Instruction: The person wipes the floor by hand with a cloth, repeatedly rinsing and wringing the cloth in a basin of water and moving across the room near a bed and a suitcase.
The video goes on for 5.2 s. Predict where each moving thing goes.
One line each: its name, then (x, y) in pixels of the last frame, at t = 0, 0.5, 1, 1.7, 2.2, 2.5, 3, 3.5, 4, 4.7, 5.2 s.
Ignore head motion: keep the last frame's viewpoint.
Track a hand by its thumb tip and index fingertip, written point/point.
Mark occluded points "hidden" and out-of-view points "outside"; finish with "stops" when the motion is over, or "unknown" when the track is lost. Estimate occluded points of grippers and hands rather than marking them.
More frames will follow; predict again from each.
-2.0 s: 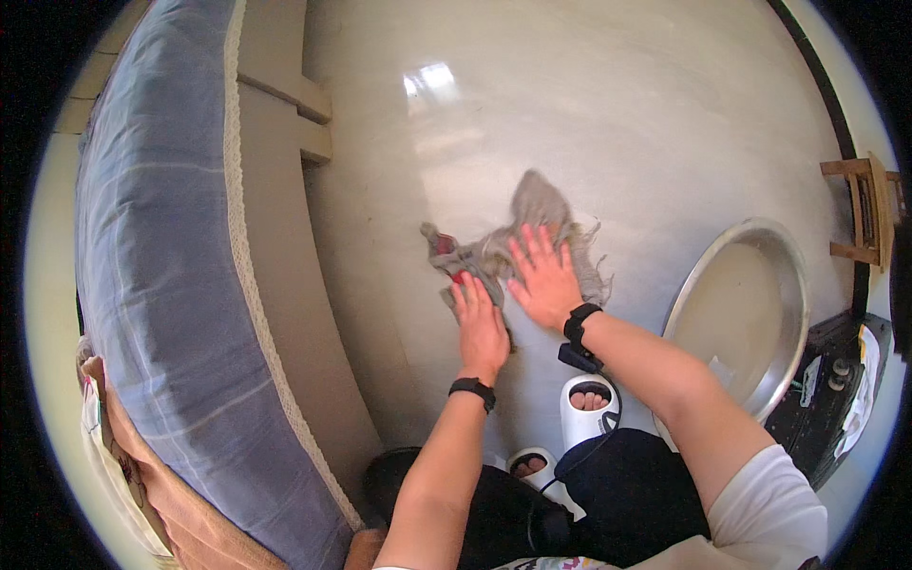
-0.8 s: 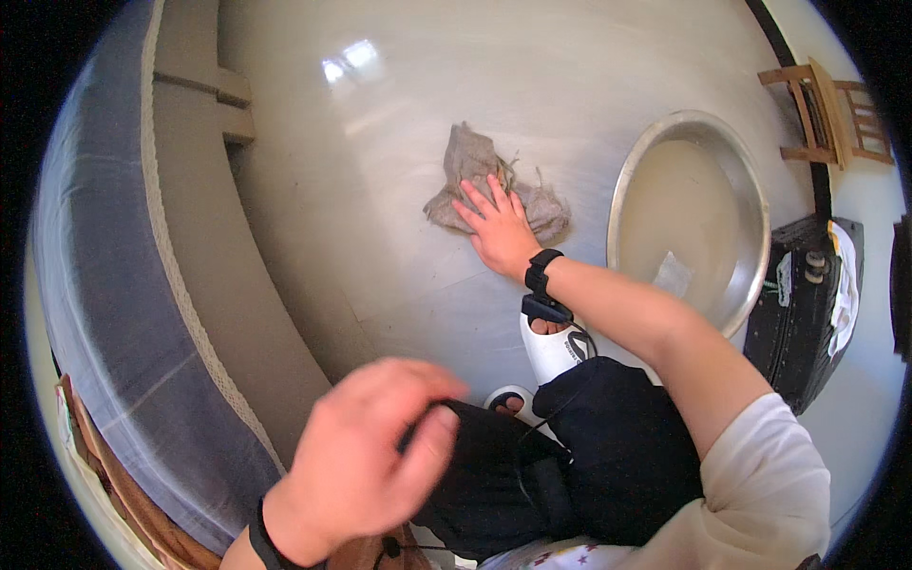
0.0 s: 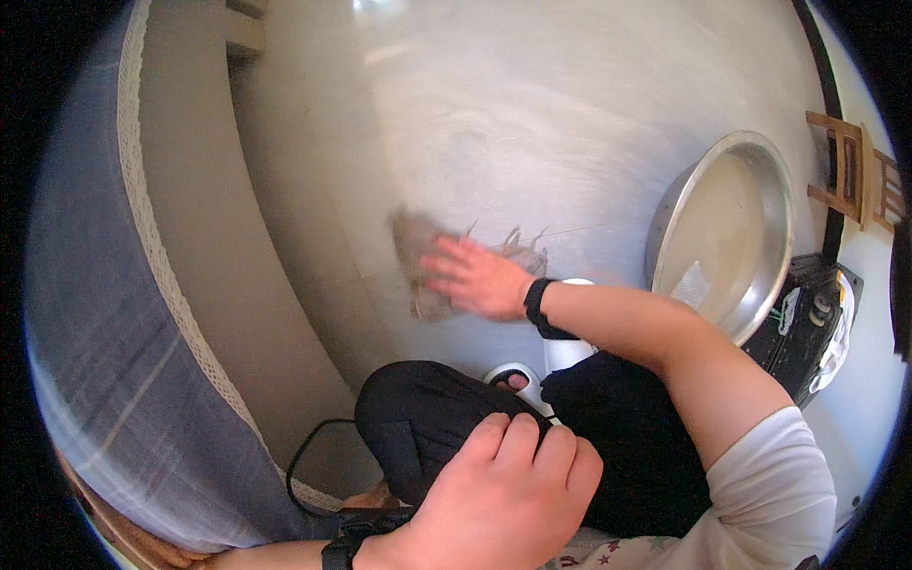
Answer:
gray-brown frayed cleaning cloth: (449, 265) (442, 246) (411, 229) (457, 232) (617, 163) (616, 126) (381, 9) (336, 161) (450, 236) (451, 240) (461, 272)
left hand: (574, 478)/(575, 461) (560, 470)/(560, 447) (566, 471)/(568, 447) (538, 480)/(539, 459) (545, 486)/(546, 458) (557, 481)/(561, 461) (559, 428)/(551, 408) (552, 405)/(545, 394) (542, 414)/(526, 403) (563, 426)/(553, 423) (615, 475)/(605, 473)
right hand: (456, 289)/(432, 272) (448, 284)/(423, 270) (424, 264)/(405, 250) (465, 271)/(443, 245) (589, 170)/(634, 171) (581, 129)/(626, 127) (367, 39)/outside (353, 194)/(325, 171) (484, 248)/(455, 241) (456, 270)/(436, 245) (473, 297)/(445, 280)

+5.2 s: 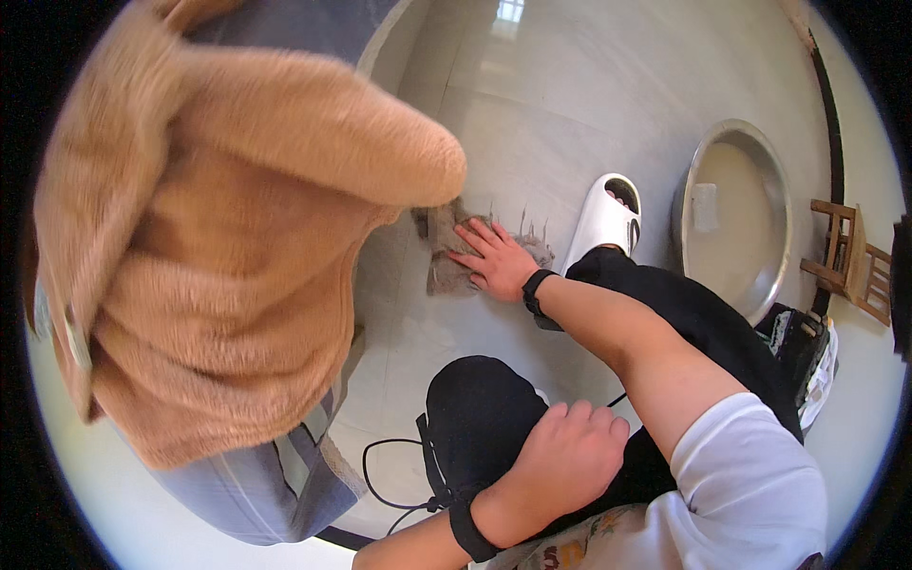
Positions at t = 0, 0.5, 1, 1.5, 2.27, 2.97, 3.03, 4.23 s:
gray-brown frayed cleaning cloth: (467, 249) (461, 159) (457, 164) (472, 142) (384, 294) (444, 294) (448, 336) (579, 307)
left hand: (616, 449)/(605, 443) (642, 438)/(630, 433) (632, 388)/(630, 391) (628, 431)/(621, 427) (634, 504)/(614, 493) (679, 517)/(669, 500) (694, 519)/(688, 500) (727, 499)/(735, 489)
right hand: (472, 278)/(450, 254) (463, 185)/(461, 155) (462, 169)/(455, 143) (473, 145)/(467, 122) (410, 300)/(397, 276) (483, 298)/(473, 279) (478, 333)/(463, 318) (582, 322)/(584, 304)

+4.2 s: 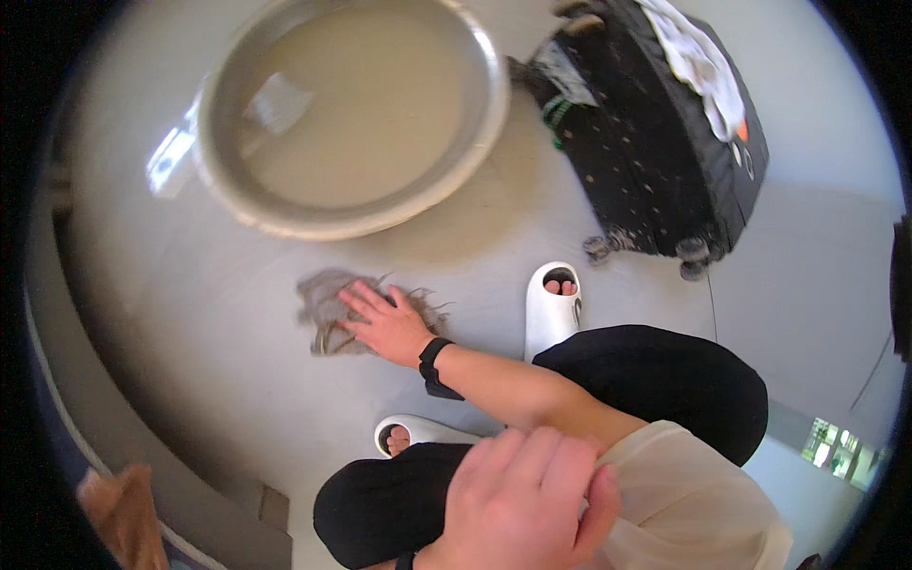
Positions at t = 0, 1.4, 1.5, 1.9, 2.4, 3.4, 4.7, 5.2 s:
gray-brown frayed cleaning cloth: (349, 312) (444, 283) (451, 276) (496, 134) (497, 109) (609, 285) (583, 311) (615, 290)
left hand: (600, 476)/(596, 463) (625, 416)/(623, 402) (626, 421)/(623, 408) (591, 423)/(584, 408) (594, 415)/(587, 397) (620, 438)/(618, 427) (651, 430)/(645, 421) (643, 439)/(633, 425)
right hand: (367, 318)/(353, 303) (450, 299)/(436, 282) (464, 282)/(452, 266) (472, 169)/(473, 144) (493, 130)/(495, 110) (583, 294)/(599, 282) (573, 332)/(580, 310) (591, 299)/(614, 291)

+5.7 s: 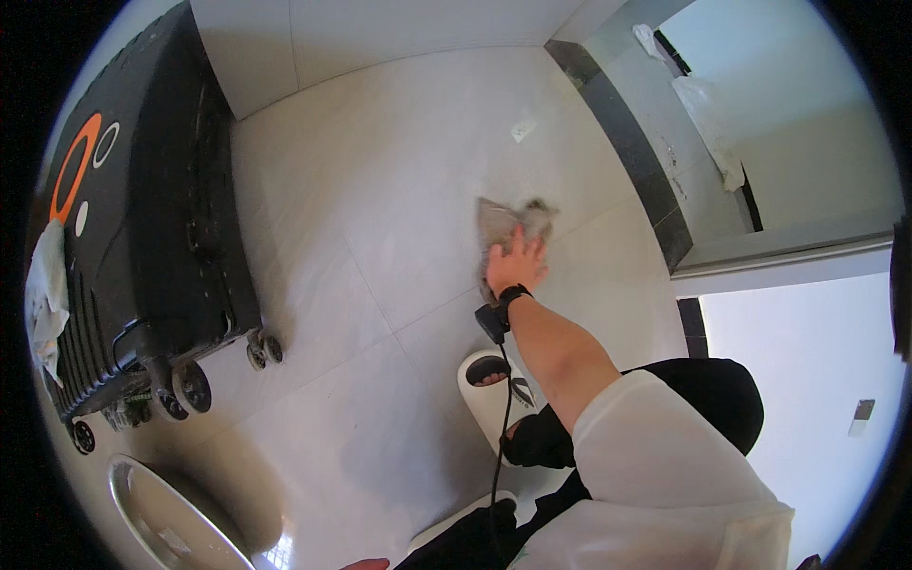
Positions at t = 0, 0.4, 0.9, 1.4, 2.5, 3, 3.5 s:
gray-brown frayed cleaning cloth: (513, 232) (450, 229) (345, 442) (272, 463) (223, 503) (223, 512) (236, 495)
left hand: outside/(381, 559) (372, 549)/(366, 532) (433, 558)/(416, 557) outside outside outside outside
right hand: (496, 247)/(518, 228) (435, 258)/(457, 226) (363, 449)/(346, 451) (243, 428)/(235, 458) (200, 509)/(172, 485) (215, 509)/(209, 510) (223, 489)/(222, 494)

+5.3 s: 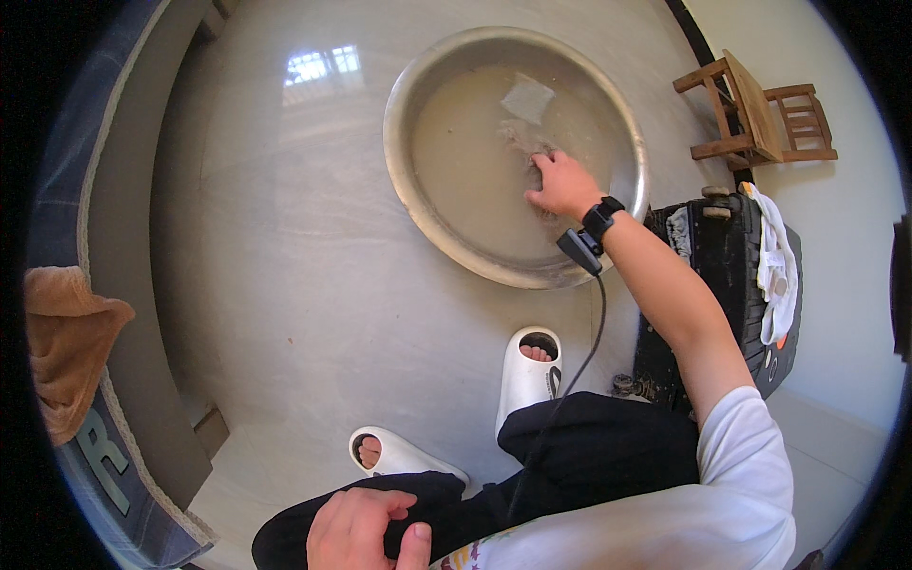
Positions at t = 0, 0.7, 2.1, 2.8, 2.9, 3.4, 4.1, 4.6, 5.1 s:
gray-brown frayed cleaning cloth: (536, 168) (544, 180) (533, 175) (524, 181) (529, 183) (516, 186) (542, 189) (541, 191) (525, 180)
right hand: (536, 193)/(536, 165) (563, 162)/(562, 151) (547, 178)/(535, 152) (522, 199)/(521, 176) (534, 186)/(534, 167) (513, 202)/(503, 167) (541, 180)/(548, 158) (543, 186)/(528, 159) (523, 176)/(528, 157)

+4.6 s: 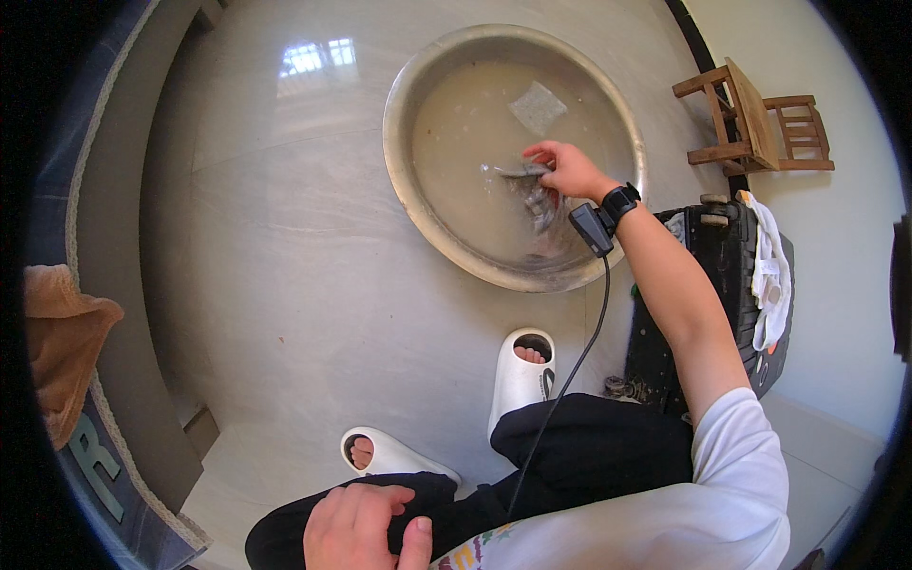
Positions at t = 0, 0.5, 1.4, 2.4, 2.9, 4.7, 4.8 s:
gray-brown frayed cleaning cloth: (537, 192) (521, 181) (562, 121) (512, 152) (521, 162) (540, 195) (540, 192)
right hand: (540, 187)/(525, 159) (520, 177)/(525, 158) (585, 73)/(569, 76) (538, 165)/(536, 130) (541, 165)/(541, 151) (541, 181)/(542, 174) (548, 168)/(553, 170)

